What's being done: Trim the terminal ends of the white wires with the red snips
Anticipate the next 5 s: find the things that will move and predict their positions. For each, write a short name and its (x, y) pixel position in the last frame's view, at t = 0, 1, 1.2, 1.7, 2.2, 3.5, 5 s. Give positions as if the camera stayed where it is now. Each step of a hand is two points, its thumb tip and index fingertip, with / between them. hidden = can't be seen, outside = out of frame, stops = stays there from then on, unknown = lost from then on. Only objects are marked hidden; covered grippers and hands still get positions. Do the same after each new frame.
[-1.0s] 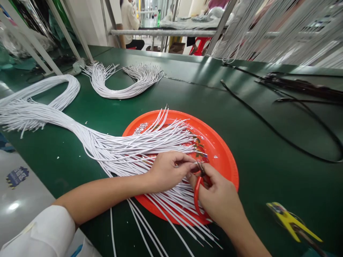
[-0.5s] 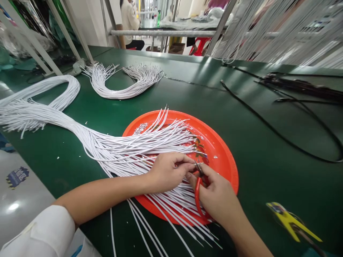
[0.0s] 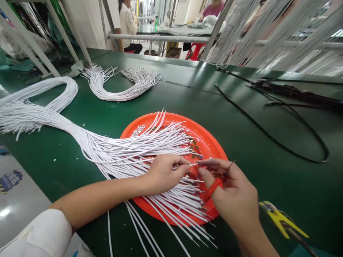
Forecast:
red-handled snips: (217, 183) (199, 182) (205, 186) (226, 187) (215, 185) (214, 182) (207, 182)
white wire: (190, 165) (188, 173) (189, 177) (200, 177) (192, 168) (192, 167) (190, 163)
left hand: (188, 165)/(192, 170) (185, 176)/(187, 180) (186, 177)/(188, 183) (189, 175)/(197, 179) (188, 170)/(193, 171) (190, 168)/(192, 170) (188, 164)/(189, 166)
right hand: (201, 169)/(203, 164) (198, 184)/(191, 175) (202, 185)/(199, 180) (209, 181)/(207, 173) (198, 169)/(205, 167) (199, 167)/(205, 166) (195, 168)/(199, 161)

